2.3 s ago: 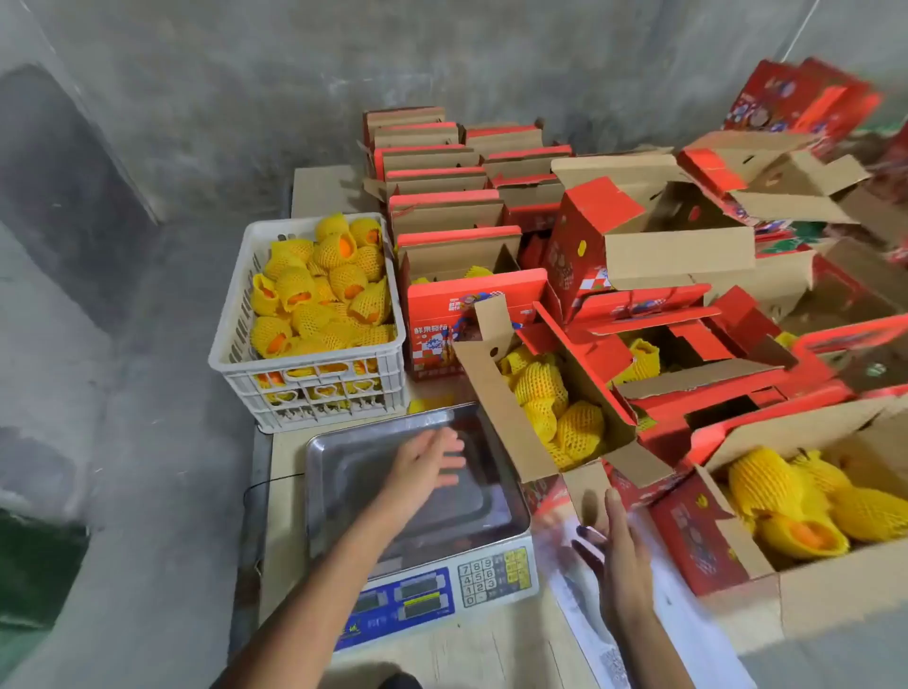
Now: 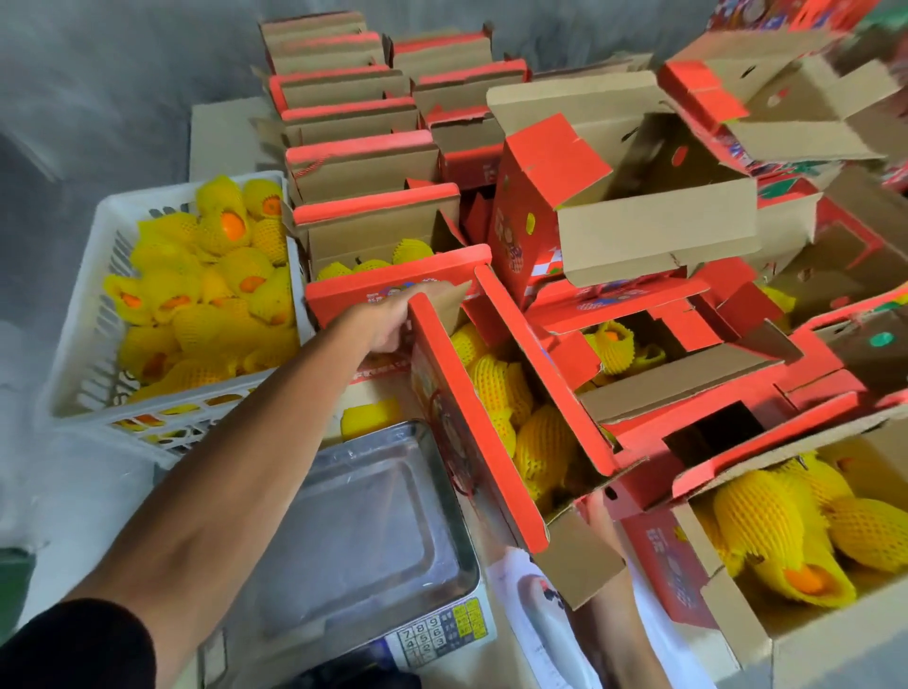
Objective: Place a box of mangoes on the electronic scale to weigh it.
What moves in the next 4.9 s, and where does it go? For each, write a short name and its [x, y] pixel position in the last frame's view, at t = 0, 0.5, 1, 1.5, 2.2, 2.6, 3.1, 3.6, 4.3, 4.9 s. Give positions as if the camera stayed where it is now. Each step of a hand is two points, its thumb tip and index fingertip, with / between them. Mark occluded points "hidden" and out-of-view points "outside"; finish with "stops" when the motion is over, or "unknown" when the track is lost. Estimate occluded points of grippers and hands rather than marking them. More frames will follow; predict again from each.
red printed mango gift box with rope handle: hidden hidden hidden [249, 614] [265, 602] [257, 639] [210, 683] stops
mango in yellow foam net: hidden hidden hidden [229, 550] [250, 537] [249, 552] [244, 553] [244, 553] [244, 553] [245, 538]
mango in yellow foam net: hidden hidden hidden [289, 574] [302, 558] [291, 605] [230, 669] stops
mango in yellow foam net: hidden hidden hidden [332, 501] [349, 490] [346, 501] stops

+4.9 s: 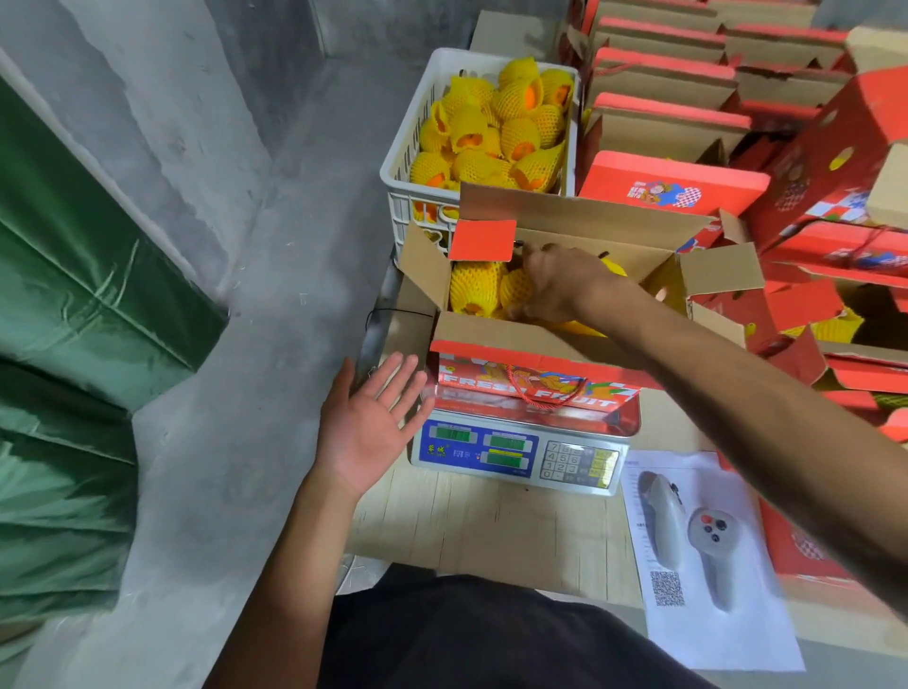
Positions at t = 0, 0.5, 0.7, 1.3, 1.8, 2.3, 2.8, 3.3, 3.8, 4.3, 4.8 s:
mango in yellow foam net: [522, 291] [487, 284] [413, 415] [370, 449] [382, 442] [377, 441] [390, 424] [403, 400] [374, 380] [372, 396] [375, 402]
mango in yellow foam net: [607, 277] [607, 277] [607, 277] [607, 277] [600, 289] [598, 289] [592, 252] [464, 299] [360, 427] [362, 446] [355, 450]
left hand: [357, 359]/[402, 360] [409, 351]/[447, 355] [401, 376]/[449, 388] [352, 395]/[389, 405] [366, 410]/[390, 405] [364, 401]/[382, 397] [368, 395]/[391, 392] [392, 380]/[411, 373] [329, 379]/[389, 378] [341, 395]/[387, 385] [338, 399]/[381, 395]
right hand: [508, 314]/[530, 264] [466, 280]/[510, 255] [397, 409]/[405, 363] [489, 308]/[494, 302] [569, 287]/[604, 287] [569, 288]/[601, 290] [558, 266]/[625, 231] [434, 319]/[471, 293] [354, 464]/[372, 388] [384, 344]/[405, 346] [521, 276]/[525, 295]

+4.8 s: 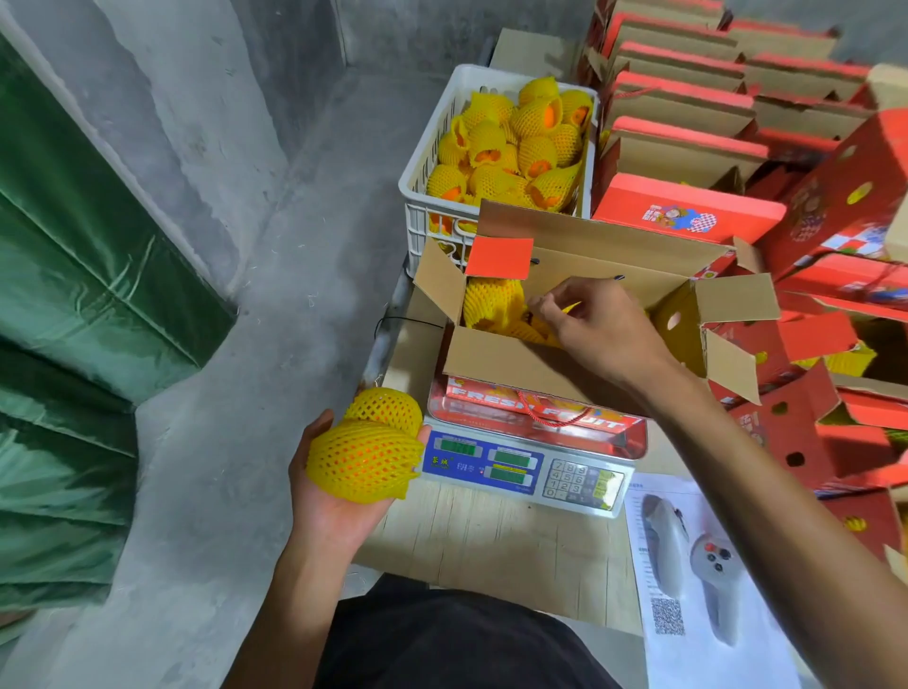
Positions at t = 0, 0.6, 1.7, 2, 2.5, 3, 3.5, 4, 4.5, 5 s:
mango in yellow foam net: [384, 413] [391, 415] [389, 419] [390, 421] [391, 418] [395, 293] [399, 164] [458, 120] [482, 162] [477, 164]
mango in yellow foam net: [363, 462] [370, 465] [369, 467] [371, 467] [370, 464] [378, 329] [387, 196] [459, 135] [463, 183] [463, 185]
mango in yellow foam net: [560, 324] [583, 332] [570, 316] [575, 313] [578, 311] [571, 241] [517, 130] [514, 159] [511, 174] [514, 184]
left hand: [349, 408]/[390, 405] [358, 411]/[397, 410] [361, 418]/[393, 415] stops
right hand: [536, 296]/[539, 314] [587, 324]/[585, 310] [547, 290]/[568, 320] [555, 287]/[555, 304] [564, 274]/[563, 284] [575, 187]/[555, 219] [506, 78]/[510, 123] [489, 127]/[509, 140] [504, 179]/[526, 159] [542, 142]/[562, 155]

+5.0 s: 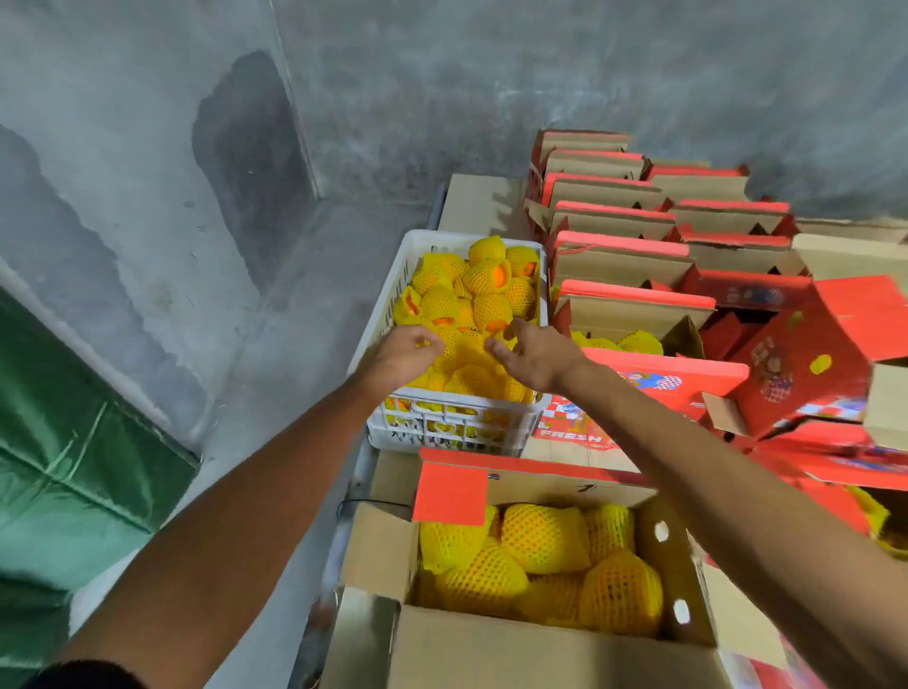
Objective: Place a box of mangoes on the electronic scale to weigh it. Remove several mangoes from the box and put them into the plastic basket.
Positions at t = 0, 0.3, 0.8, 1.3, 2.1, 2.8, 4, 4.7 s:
red printed mango gift box with rope handle: [546, 575] [546, 575] [542, 572] [542, 564] [556, 565] [761, 558] [741, 545] [729, 533]
left hand: [445, 344]/[440, 343] [435, 399]/[442, 407] [404, 498]/[438, 502] [409, 498]/[411, 502] [434, 483]/[441, 520] [720, 408]/[691, 433] [763, 465]/[750, 447] [711, 415]/[722, 414]
right hand: [488, 339]/[512, 340] [527, 415]/[553, 449] [696, 473]/[717, 489] [787, 502]/[727, 538] [734, 572]/[717, 625] outside [791, 655]/[784, 669] [743, 630]/[718, 667]

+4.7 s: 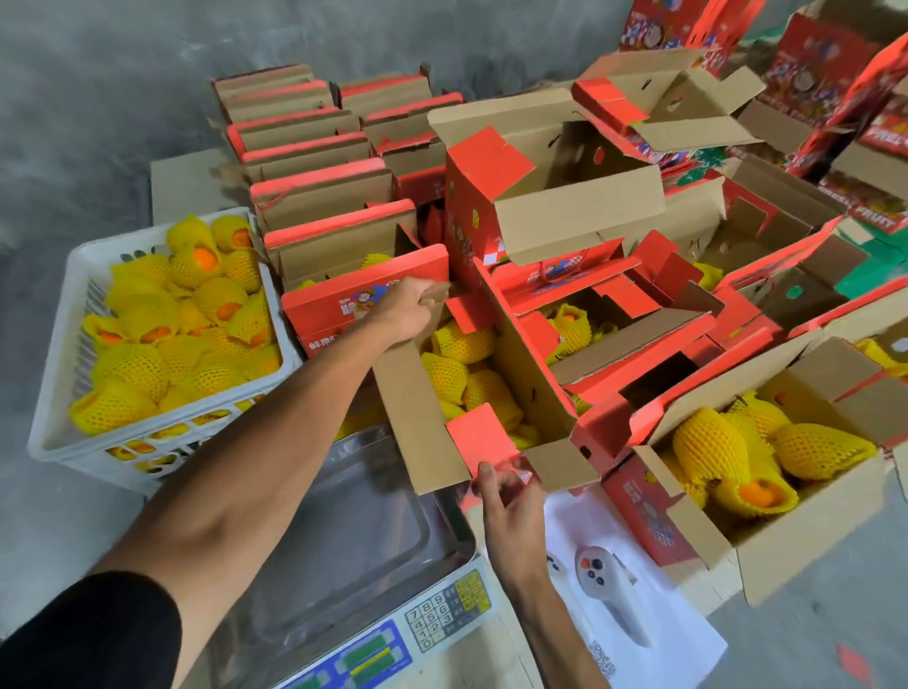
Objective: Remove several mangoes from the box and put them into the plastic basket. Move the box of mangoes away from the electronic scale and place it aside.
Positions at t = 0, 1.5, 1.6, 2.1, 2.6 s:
red printed mango gift box with rope handle: [475, 391] [479, 421] stops
left hand: [429, 303]/[441, 297] [581, 473]/[591, 467] [632, 480]/[642, 472] [648, 505]/[627, 496] [739, 488]/[672, 462]
right hand: [487, 461]/[483, 500] [620, 467]/[621, 434] [682, 456]/[675, 426] [886, 424]/[898, 398] [876, 405]/[884, 370]

